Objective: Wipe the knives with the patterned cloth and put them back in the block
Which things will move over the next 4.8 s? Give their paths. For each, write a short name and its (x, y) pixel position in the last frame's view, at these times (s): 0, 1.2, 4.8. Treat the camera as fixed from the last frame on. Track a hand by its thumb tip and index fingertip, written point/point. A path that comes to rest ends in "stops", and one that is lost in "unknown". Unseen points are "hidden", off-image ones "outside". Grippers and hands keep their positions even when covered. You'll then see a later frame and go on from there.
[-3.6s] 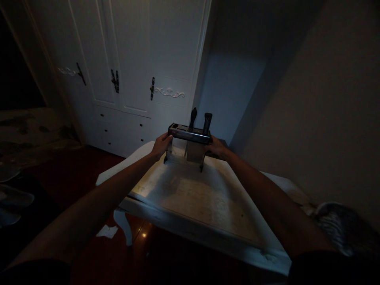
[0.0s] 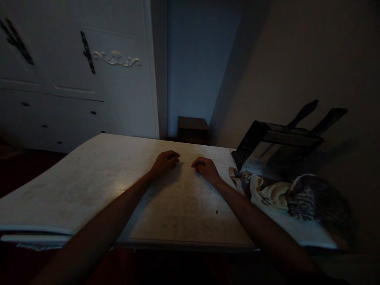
black knife block with two knives: (279, 148) (279, 148) (112, 125)
left hand: (178, 158)/(180, 157) (177, 159)/(180, 158) (78, 127)/(83, 106)
right hand: (199, 168)/(192, 167) (196, 171)/(188, 171) (121, 124)/(129, 115)

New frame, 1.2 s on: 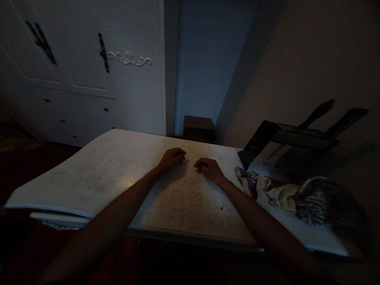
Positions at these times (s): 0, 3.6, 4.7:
black knife block with two knives: (291, 150) (125, 119) (119, 121)
left hand: (184, 156)/(186, 155) (96, 120)/(101, 101) (93, 133)/(87, 116)
right hand: (202, 168)/(194, 167) (134, 119)/(141, 110) (143, 147)/(154, 132)

